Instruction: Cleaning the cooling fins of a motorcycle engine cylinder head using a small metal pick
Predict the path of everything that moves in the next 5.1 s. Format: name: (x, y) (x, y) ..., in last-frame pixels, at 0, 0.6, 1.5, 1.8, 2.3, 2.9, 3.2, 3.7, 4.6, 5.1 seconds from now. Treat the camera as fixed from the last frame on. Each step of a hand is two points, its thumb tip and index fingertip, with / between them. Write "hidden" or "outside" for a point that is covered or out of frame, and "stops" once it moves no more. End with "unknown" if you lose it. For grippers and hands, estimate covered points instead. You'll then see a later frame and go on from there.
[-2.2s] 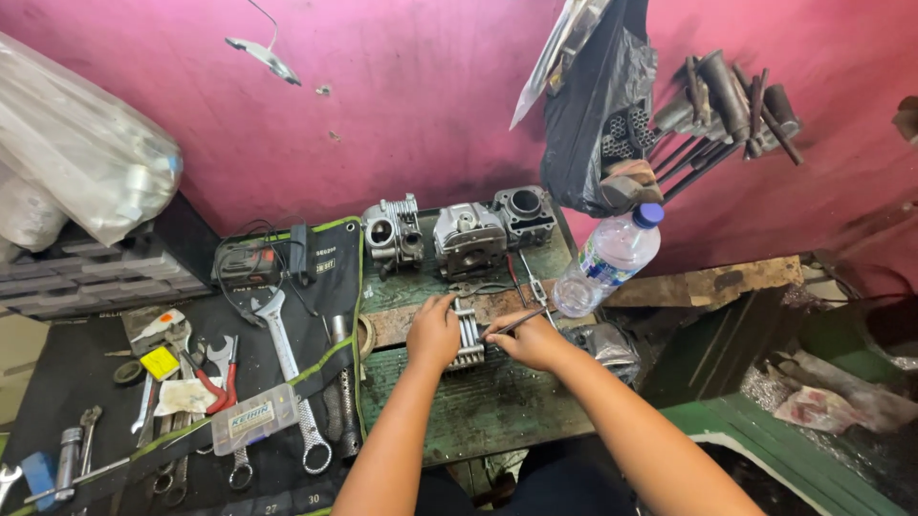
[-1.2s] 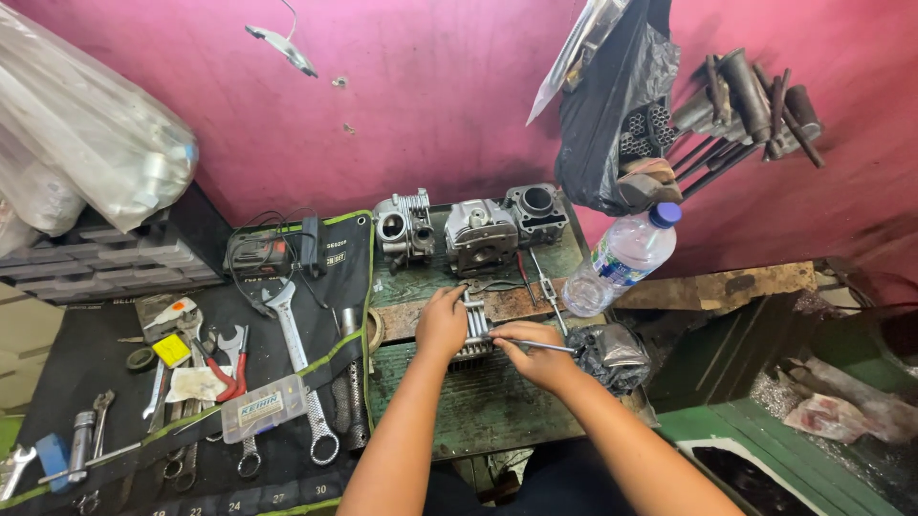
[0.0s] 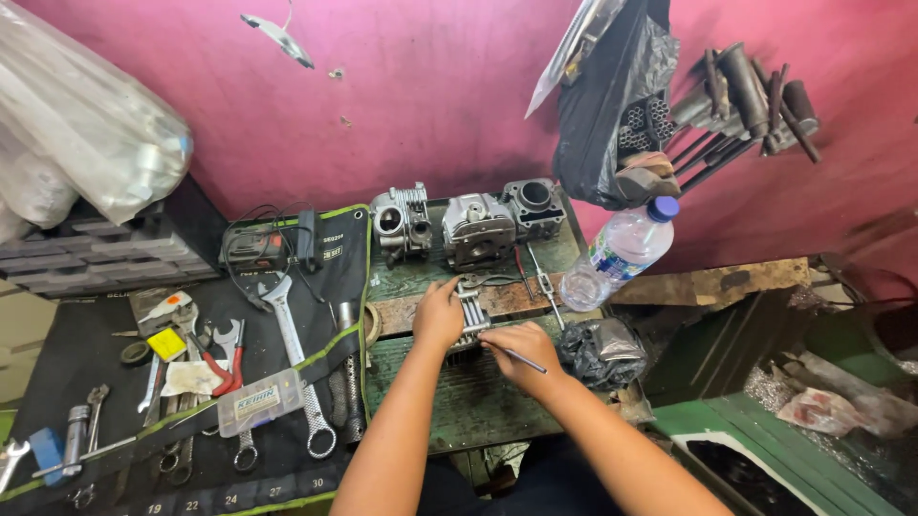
thin metal pick: (516, 357) (505, 341) (540, 328) (535, 324) (532, 341) (514, 326) (516, 328) (502, 321) (520, 316) (522, 334)
left hand: (453, 295)/(458, 282) (454, 295)/(458, 281) (465, 301)/(463, 283) (480, 339)/(463, 285) (470, 345)/(460, 283) (470, 342)/(458, 282) (469, 342)/(457, 282) (469, 341)/(460, 282) (471, 346)/(460, 287) (476, 348)/(464, 293)
right hand: (484, 343)/(479, 340) (485, 345)/(482, 342) (504, 324)/(503, 319) (499, 321)/(496, 313) (493, 325)/(489, 320) (489, 325)/(487, 324) (487, 319)/(483, 316) (485, 319)/(481, 319) (492, 324)/(488, 322) (493, 325)/(489, 323)

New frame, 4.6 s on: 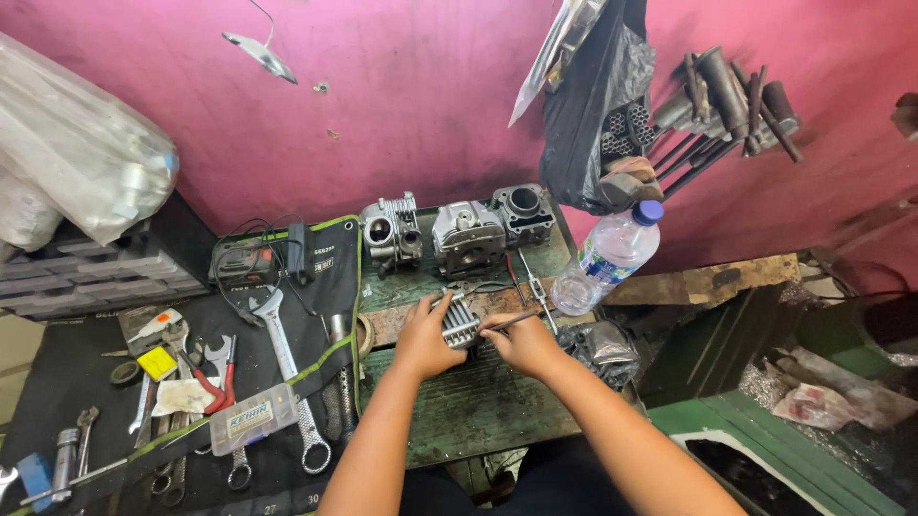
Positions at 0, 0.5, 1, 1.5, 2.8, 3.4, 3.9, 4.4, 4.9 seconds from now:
thin metal pick: (511, 322) (513, 340) (504, 332) (501, 324) (512, 329) (519, 351) (516, 345) stops
left hand: (463, 355)/(450, 295) (468, 356)/(455, 302) (467, 355)/(465, 305) stops

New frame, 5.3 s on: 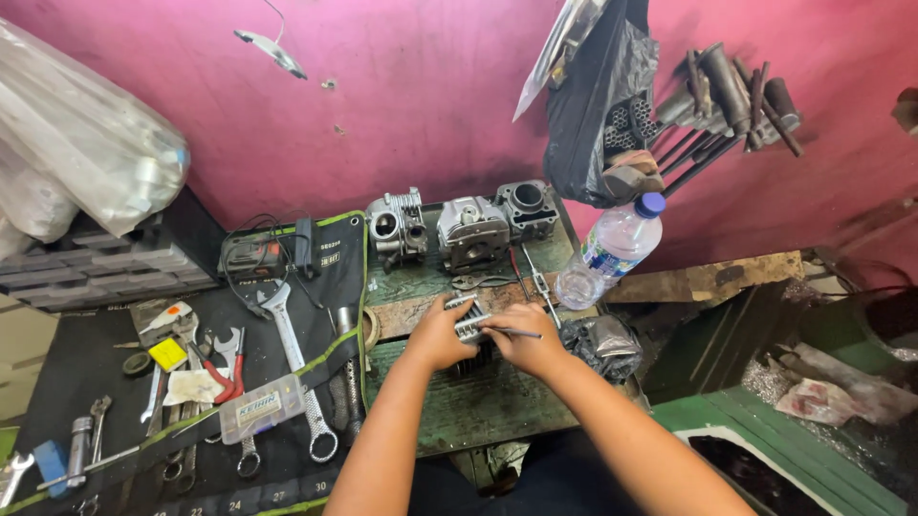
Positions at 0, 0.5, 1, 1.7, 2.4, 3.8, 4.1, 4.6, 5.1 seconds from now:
thin metal pick: (512, 331) (507, 345) (512, 353) (495, 337) (504, 353) (495, 348) (494, 367) (491, 352) (494, 345)
right hand: (486, 332)/(485, 327) (477, 338)/(475, 334) (481, 344)/(478, 340) (473, 336)/(471, 332) (475, 345)/(471, 344) (472, 349)/(473, 344) (472, 352)/(468, 352) (470, 348)/(473, 346) (469, 349)/(468, 343)

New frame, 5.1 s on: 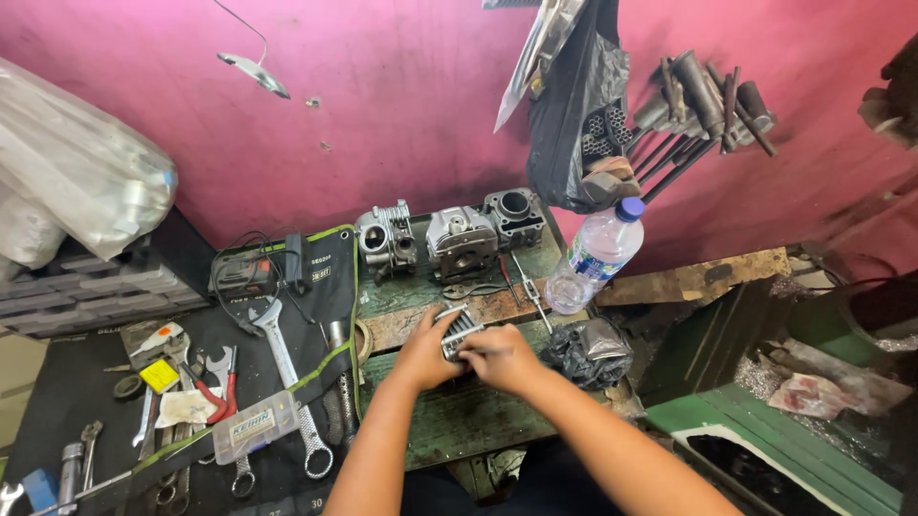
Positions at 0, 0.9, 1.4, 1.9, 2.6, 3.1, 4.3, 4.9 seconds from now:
thin metal pick: (486, 351) (478, 358) (482, 365) (519, 325) (509, 346) (511, 342) (509, 341) (493, 367)
right hand: (462, 356)/(460, 350) (457, 355)/(456, 354) (458, 357)/(456, 359) (482, 326)/(478, 320) (469, 344)/(469, 344) (472, 343)/(472, 346) (472, 337)/(474, 340) (462, 349)/(461, 353)

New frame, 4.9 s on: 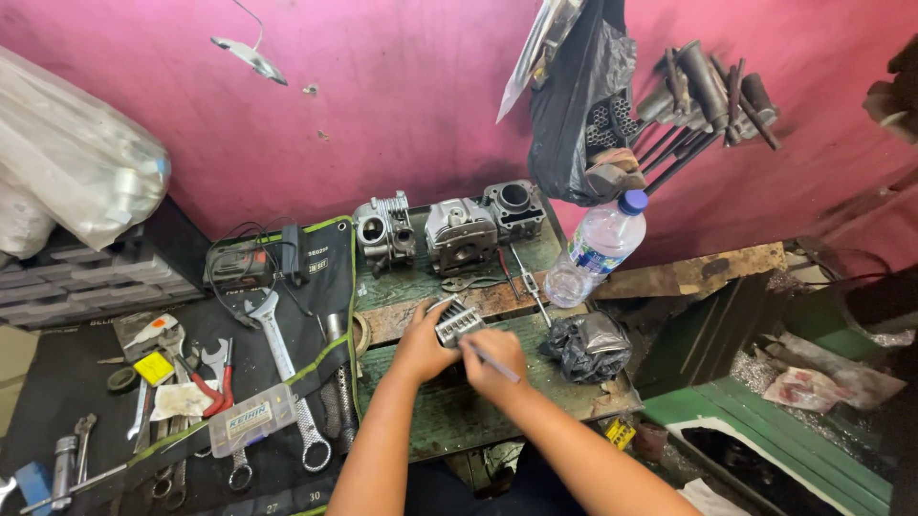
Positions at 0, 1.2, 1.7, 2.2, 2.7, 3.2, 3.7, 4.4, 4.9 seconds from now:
thin metal pick: (492, 361) (511, 346) (489, 370) (522, 350) (521, 347) (517, 338) (499, 326) (494, 332) (496, 336)
left hand: (463, 352)/(449, 305) (468, 353)/(447, 304) (461, 350)/(445, 306) (461, 342)/(446, 318) (451, 324)/(441, 311) (479, 359)/(431, 304) (476, 351)/(433, 307) (471, 347)/(429, 309) (472, 345)/(430, 311)
right hand: (461, 343)/(460, 347) (481, 329)/(481, 334) (458, 351)/(458, 353) (487, 334)/(483, 335) (486, 334)/(482, 332) (481, 327)/(478, 324) (466, 315)/(469, 319) (465, 321)/(468, 325) (460, 324)/(463, 327)

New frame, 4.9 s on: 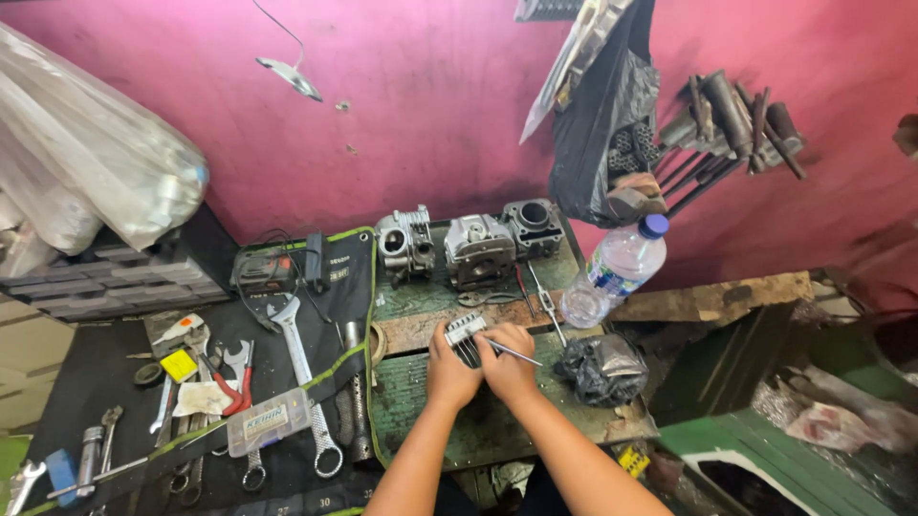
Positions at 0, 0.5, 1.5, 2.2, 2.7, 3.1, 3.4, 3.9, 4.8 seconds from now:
thin metal pick: (511, 351) (503, 354) (498, 359) (492, 353) (488, 359) (490, 332) (481, 333) (487, 330) (486, 338)
left hand: (486, 358)/(446, 323) (485, 357)/(445, 322) (474, 349)/(443, 320) (481, 364)/(441, 319) (484, 378)/(440, 317) stops
right hand: (476, 337)/(478, 341) (475, 344)/(477, 348) (470, 346)/(473, 348) (463, 349)/(466, 349) (466, 359)/(471, 359) (471, 352)/(474, 353) (467, 352)/(468, 351) (465, 346)/(463, 341) (470, 354)/(466, 350)

